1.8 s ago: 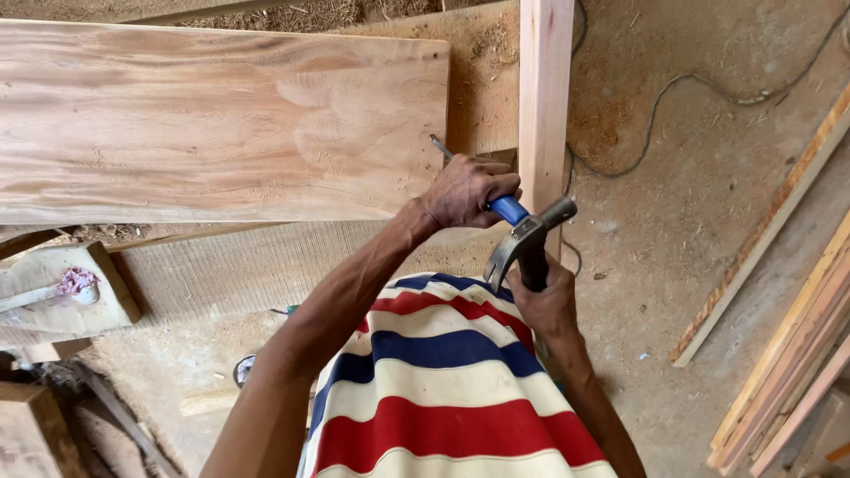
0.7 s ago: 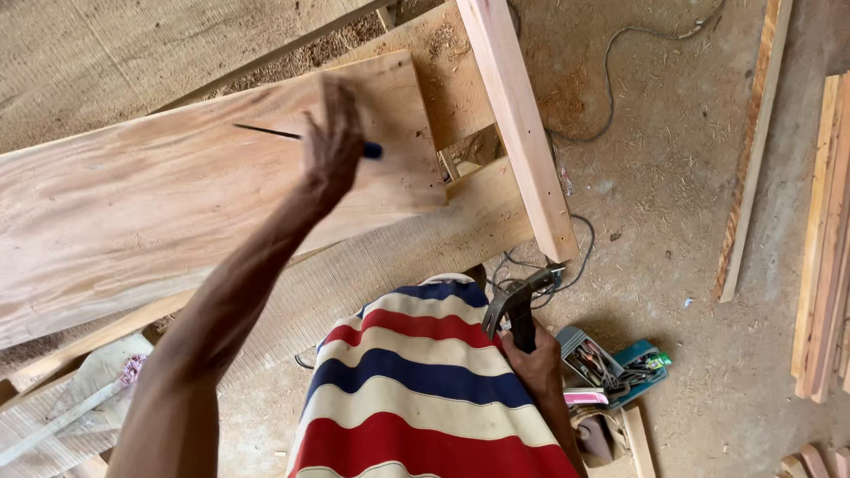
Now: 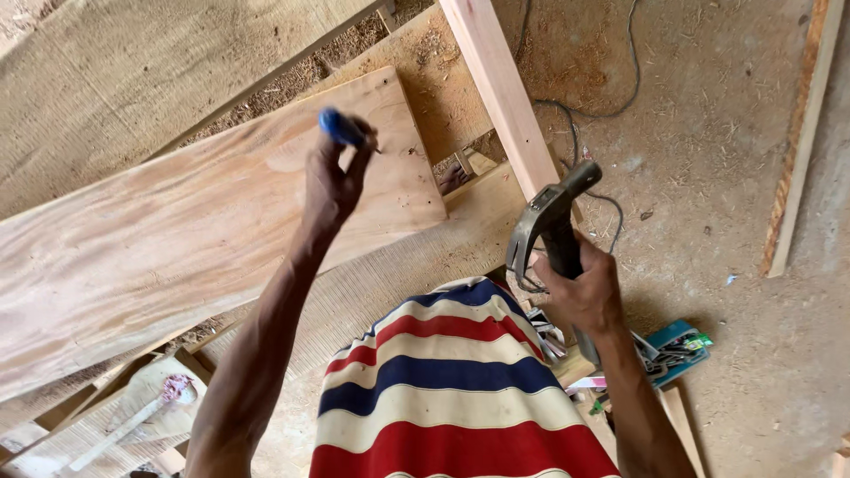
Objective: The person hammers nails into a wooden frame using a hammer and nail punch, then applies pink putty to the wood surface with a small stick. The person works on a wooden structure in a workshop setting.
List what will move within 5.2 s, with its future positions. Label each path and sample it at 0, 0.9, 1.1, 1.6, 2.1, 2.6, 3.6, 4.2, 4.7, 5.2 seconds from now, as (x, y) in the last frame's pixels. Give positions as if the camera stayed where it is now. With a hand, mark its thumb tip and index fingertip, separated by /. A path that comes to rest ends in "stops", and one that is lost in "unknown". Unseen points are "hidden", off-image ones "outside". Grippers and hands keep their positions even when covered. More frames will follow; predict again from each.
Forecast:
claw hammer with black handle: (563, 252) (504, 128) (507, 161) (511, 154) (542, 178) (555, 223) (499, 220) (556, 247) (545, 297) (538, 311)
blue-handled nail punch: (349, 133) (374, 123) (372, 119) (368, 109) (435, 210) (372, 128) (417, 150) (397, 109) (369, 196) (372, 178)
left hand: (374, 145)/(368, 131) (392, 137)/(398, 137) (395, 148)/(399, 149) (403, 148)/(405, 150) (427, 223)/(433, 228) (392, 144)/(396, 149) (397, 154)/(410, 156) (388, 136)/(384, 148) (408, 222)/(416, 218) (398, 194)/(402, 192)
right hand: (540, 259)/(554, 269) (469, 150)/(475, 64) (442, 172)/(416, 110) (482, 166)/(491, 94) (524, 194)/(533, 123) (515, 213)/(523, 173) (486, 218)/(504, 172) (534, 233)/(560, 180) (519, 281)/(544, 232) (514, 297)/(537, 249)

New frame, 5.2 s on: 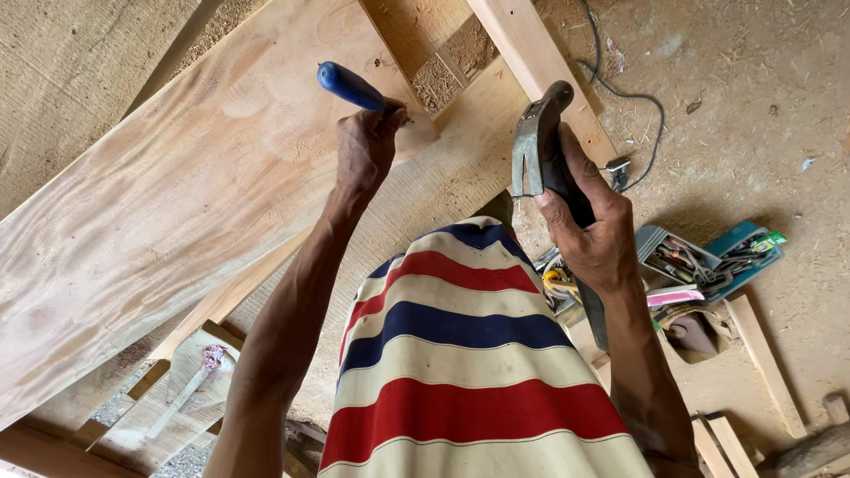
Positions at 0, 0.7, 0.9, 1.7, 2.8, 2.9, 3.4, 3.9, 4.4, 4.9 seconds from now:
claw hammer with black handle: (574, 206) (487, 166) (470, 157) (493, 155) (459, 261) (443, 292) (483, 284) (475, 308) (497, 323) (480, 327)
blue-handled nail punch: (365, 96) (344, 88) (345, 95) (349, 121) (389, 162) (368, 171) (385, 167) (377, 183) (369, 195) (371, 202)
left hand: (398, 110)/(403, 108) (392, 119)/(392, 121) (397, 115)/(397, 118) (388, 131)/(392, 125) (397, 155)/(407, 147) (400, 151)/(404, 141) (395, 165)/(407, 150) (387, 170)/(404, 160) (403, 167)/(403, 160) (397, 171)/(407, 161)
right hand: (542, 194)/(564, 130) (467, 170)/(473, 115) (403, 156)/(377, 83) (471, 169)/(466, 95) (396, 280)/(384, 223) (398, 283)/(373, 254) (421, 289)/(390, 246) (427, 302)/(395, 271) (447, 327)/(429, 284) (442, 328)/(421, 286)

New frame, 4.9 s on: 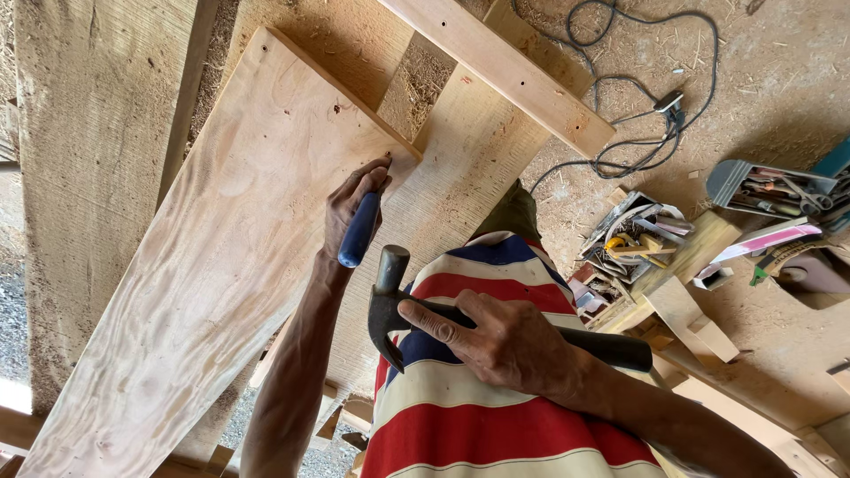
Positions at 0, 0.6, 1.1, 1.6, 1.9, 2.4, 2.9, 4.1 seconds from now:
claw hammer with black handle: (485, 329) (482, 319) (474, 294) (522, 321) (536, 296) (573, 264) (556, 259) (524, 209)
blue-handled nail punch: (364, 219) (369, 217) (384, 198) (382, 206) (326, 158) (402, 113) (398, 120) (352, 150)
left hand: (383, 181)/(388, 170) (387, 177)/(387, 168) (389, 179)/(394, 165) (388, 180)/(394, 161) (371, 157)/(373, 152) (408, 136)/(408, 126) (408, 142)/(406, 135) (388, 152)/(390, 153)
right hand: (450, 336)/(409, 302) (441, 337)/(446, 299) (417, 301)/(441, 279) (469, 331)/(492, 306) (511, 306)/(529, 283) (550, 271)/(571, 258) (525, 263)/(547, 240) (502, 226)/(525, 211)

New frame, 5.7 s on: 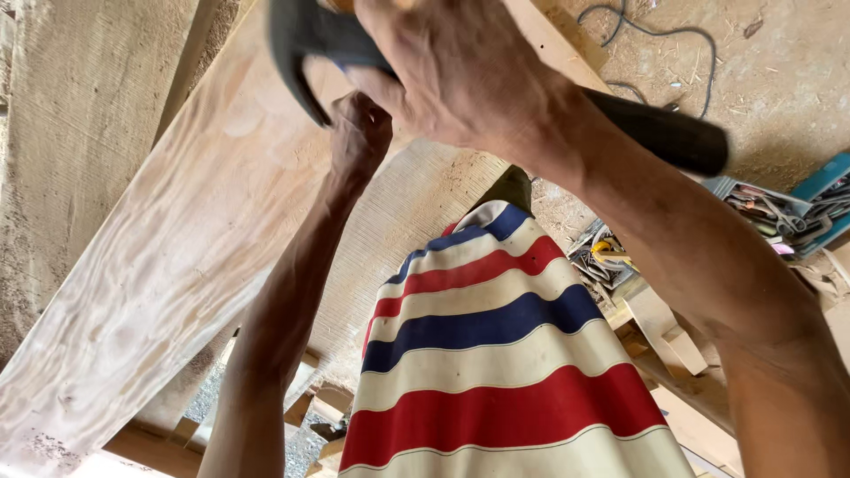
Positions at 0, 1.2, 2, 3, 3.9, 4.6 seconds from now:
claw hammer with black handle: hidden (568, 102) outside outside outside outside
blue-handled nail punch: (345, 69) (234, 59) (247, 5) hidden outside outside
left hand: (381, 98)/(379, 99) (289, 44)/(292, 40) outside (308, 10)/outside outside outside

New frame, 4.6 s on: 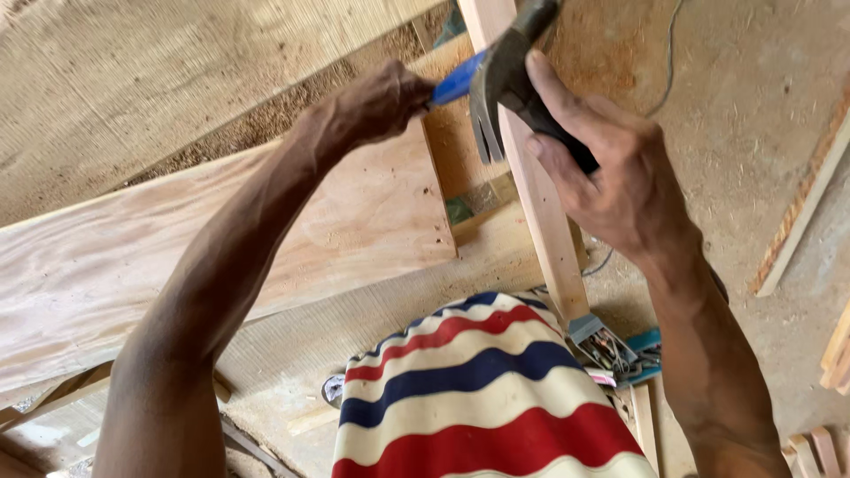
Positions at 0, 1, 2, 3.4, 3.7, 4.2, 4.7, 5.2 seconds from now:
claw hammer with black handle: (564, 139) (583, 238) (504, 319) (571, 279) (601, 304) (586, 295) (572, 278) (506, 255)
blue-handled nail punch: (445, 90) (396, 191) (389, 193) (401, 86) (436, 86) (431, 98) (427, 111) (429, 112)
left hand: (430, 102)/(432, 105) (388, 154)/(405, 134) (390, 165)/(408, 141) (412, 105)/(407, 106) (426, 103)/(430, 92) (422, 119)/(424, 110) (428, 128)/(425, 121) (433, 128)/(425, 124)
right hand: (526, 138)/(544, 60) (552, 239)/(558, 182) (446, 327)/(438, 286) (541, 281)/(536, 247) (585, 294)/(587, 254) (570, 290)/(619, 232) (551, 246)/(599, 207) (497, 226)/(532, 195)

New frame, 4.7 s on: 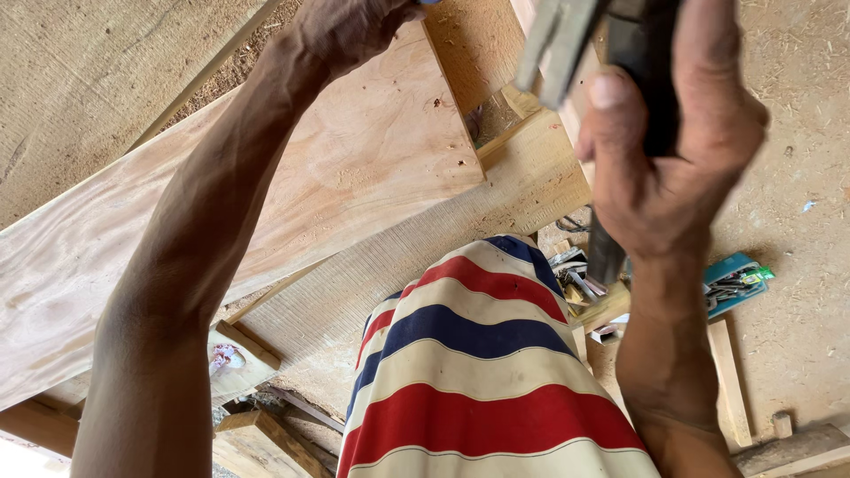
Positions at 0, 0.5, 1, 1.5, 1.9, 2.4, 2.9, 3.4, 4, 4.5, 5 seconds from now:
claw hammer with black handle: (635, 100) (535, 96) (639, 224) (670, 139) (601, 162) (392, 321) (383, 283) (371, 273) stops
blue-handled nail punch: (425, 4) (428, 4) (457, 42) (486, 77) (386, 247) (319, 407) (326, 386) (181, 395) (175, 365) (188, 386) (97, 381)
putty mixing board with pink putty: (231, 368) (231, 368) (231, 368) (231, 368) (231, 368) (231, 368) (231, 368) (231, 368) (226, 346) (192, 393) outside
flat wooden putty stick: (183, 388) (183, 388) (183, 388) (183, 388) (183, 388) (183, 388) (183, 388) (183, 388) (189, 372) (208, 375) outside
left hand: (429, 25)/(426, 19) (435, 24)/(426, 23) outside (450, 112)/(464, 109) (418, 275)/(432, 272) (349, 410)/(341, 394) (325, 385)/(317, 380) (186, 390)/(162, 396) (177, 366)/(183, 351) (196, 379)/(202, 359) (100, 370)/(115, 346)
right hand: (599, 79)/outside (522, 89)/(563, 14) (610, 188)/(649, 118) (624, 111)/(654, 5) (548, 156)/(562, 99) (392, 328)/(387, 306) (361, 286)/(347, 267) (344, 281)/(325, 259) (282, 315)/(286, 280) (273, 354)/(267, 320) (116, 91)/(108, 42)

